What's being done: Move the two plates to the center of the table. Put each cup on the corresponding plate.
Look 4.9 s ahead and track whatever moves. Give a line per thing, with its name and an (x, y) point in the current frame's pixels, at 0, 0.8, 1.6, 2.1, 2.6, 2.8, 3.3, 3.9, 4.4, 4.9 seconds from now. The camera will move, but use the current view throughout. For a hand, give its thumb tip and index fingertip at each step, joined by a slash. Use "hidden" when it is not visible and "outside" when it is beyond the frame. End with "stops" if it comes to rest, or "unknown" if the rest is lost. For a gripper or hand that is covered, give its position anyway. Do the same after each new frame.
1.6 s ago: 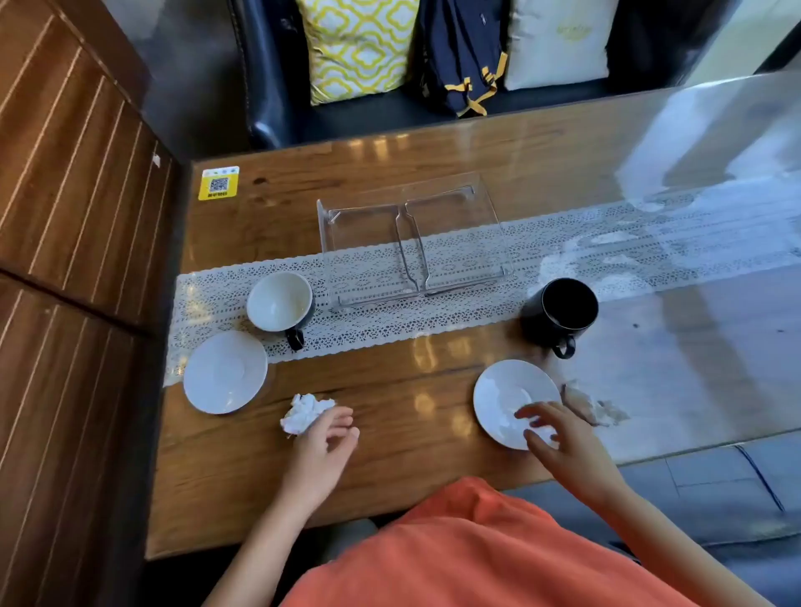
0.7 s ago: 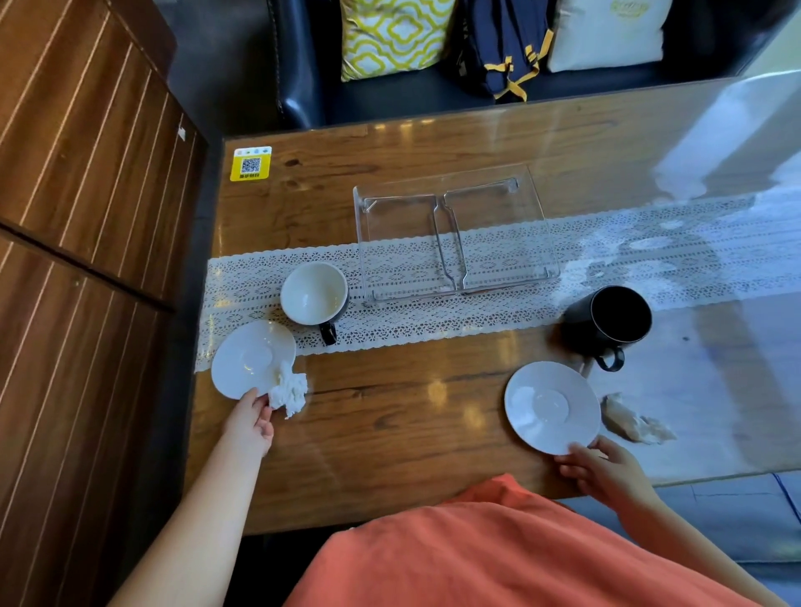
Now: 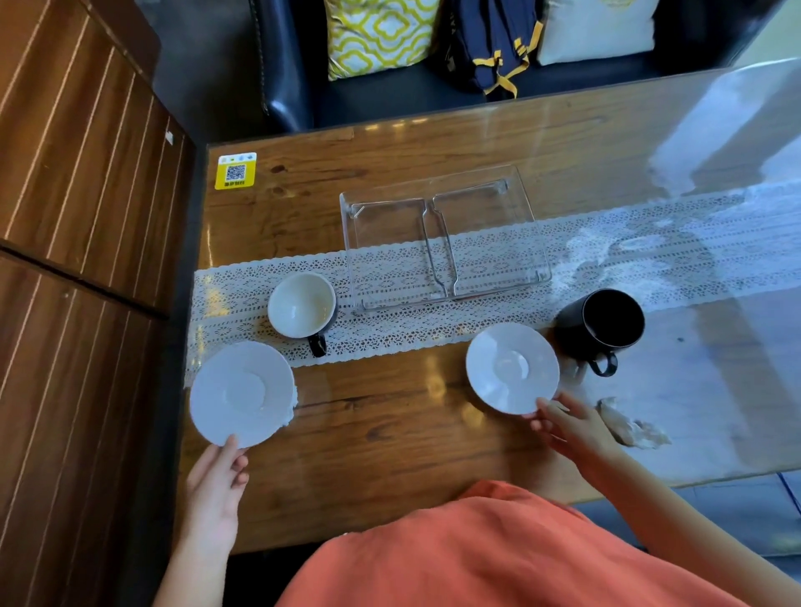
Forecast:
white saucer: (243, 394) (409, 354) (416, 352) stops
white saucer: (512, 368) (513, 342) stops
black cup with white interior: (303, 307) (303, 307) (303, 307) (303, 307) (303, 307) (303, 307) (306, 303) (308, 304) (359, 318) (415, 342)
black mug: (602, 325) (602, 325) (602, 325) (602, 325) (602, 325) (602, 325) (591, 326) (589, 326) (556, 308) (519, 333)
left hand: (240, 437)/(246, 430) (403, 390)/(401, 383) (409, 393)/(424, 400) (407, 394)/(422, 403) (381, 370)/(386, 367) (337, 327)/(325, 276) (325, 331)/(318, 269) (328, 333)/(318, 269) (385, 350)/(362, 275) (434, 376)/(420, 301)
right hand: (536, 399)/(533, 403) (532, 374)/(531, 375) (529, 366)/(533, 377) (529, 367)/(528, 383) (550, 372)/(546, 371) (589, 345)/(587, 298) (605, 353)/(584, 291) (601, 358)/(576, 299) (570, 339)/(543, 275) (531, 360)/(499, 305)

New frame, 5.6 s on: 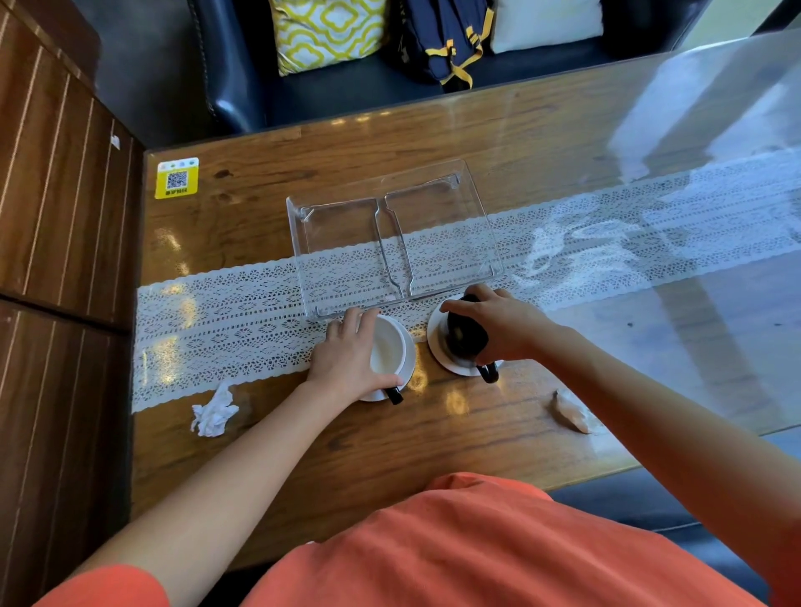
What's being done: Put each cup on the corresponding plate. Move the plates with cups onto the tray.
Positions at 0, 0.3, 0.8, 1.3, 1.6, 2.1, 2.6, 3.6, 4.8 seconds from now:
white saucer: (462, 340) (462, 340) (462, 340) (462, 340) (472, 334) (478, 334) (459, 252) (439, 240) (443, 228)
black mug: (469, 332) (469, 333) (471, 329) (473, 328) (475, 328) (482, 328) (464, 233) (442, 219) (446, 211)
left hand: (402, 382)/(375, 308) (401, 384)/(375, 308) (404, 379)/(377, 304) (465, 323)/(431, 303) (456, 321)/(432, 323) (461, 326)/(451, 331) (439, 227)/(430, 239) (425, 220)/(422, 228) (320, 320)/(328, 316)
right hand: (475, 358)/(443, 304) (476, 359)/(444, 303) (470, 364)/(458, 280) (498, 318)/(501, 309) (503, 314)/(503, 311) (510, 315)/(507, 327) (493, 211)/(486, 236) (495, 222)/(485, 217) (444, 325)/(437, 312)

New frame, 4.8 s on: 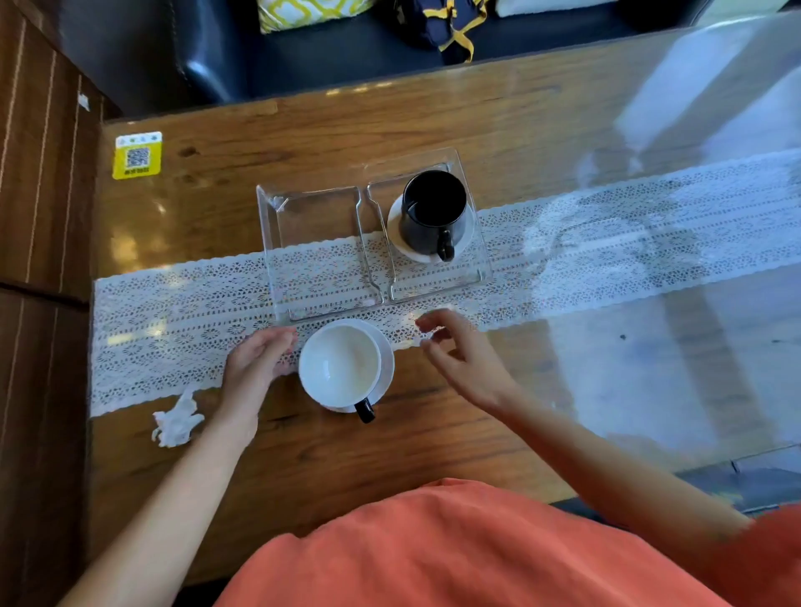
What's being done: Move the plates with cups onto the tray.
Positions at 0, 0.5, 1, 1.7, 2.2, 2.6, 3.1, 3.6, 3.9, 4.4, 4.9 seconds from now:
white saucer: (354, 368) (347, 378) (340, 382) (327, 266) (326, 263) (322, 261) (308, 247) (307, 246) (308, 245) stops
black cup with white interior: (340, 365) (342, 364) (337, 367) (325, 249) (327, 244) (321, 241) (303, 226) stops
left hand: (288, 332)/(297, 327) (309, 367)/(306, 358) (299, 369)/(299, 353) (290, 252)/(300, 251) (269, 275)/(261, 259) (300, 279)/(275, 260) (285, 265)/(273, 262) (284, 262)/(272, 261) (285, 263)/(273, 261) (285, 265)/(278, 266) (279, 337)/(279, 328)
right hand: (424, 341)/(418, 325) (370, 358)/(389, 344) (372, 362)/(380, 346) (360, 248)/(368, 246) (363, 250)/(375, 248) (357, 248)/(368, 249) (342, 234)/(351, 238) (340, 234)/(347, 235) (340, 237)/(343, 231) (340, 238)/(345, 232) (376, 301)/(376, 275)

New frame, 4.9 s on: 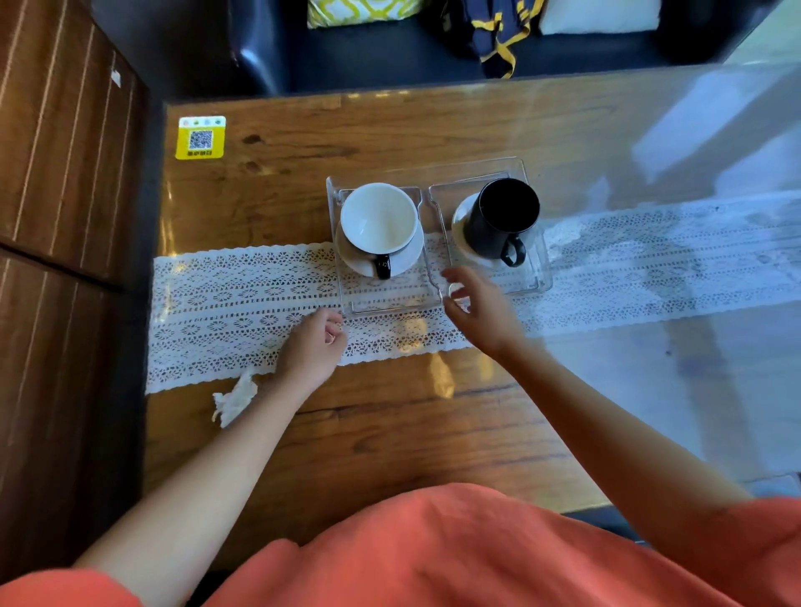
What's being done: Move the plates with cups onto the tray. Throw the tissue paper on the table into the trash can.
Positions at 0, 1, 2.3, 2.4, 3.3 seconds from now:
crumpled white tissue: (234, 399) (267, 399) (206, 482) (174, 494) (121, 602)
stained crumpled tissue: hidden (609, 448) (264, 464) (203, 483) (77, 575)
left hand: (343, 328)/(341, 318) (281, 426)/(262, 388) (201, 492)/(204, 466) (163, 504)/(166, 477) (119, 605)/(121, 601)
right hand: (444, 299)/(443, 275) (597, 446)/(600, 429) (307, 425)/(296, 421) (266, 436)/(250, 439) (123, 538)/(123, 550)

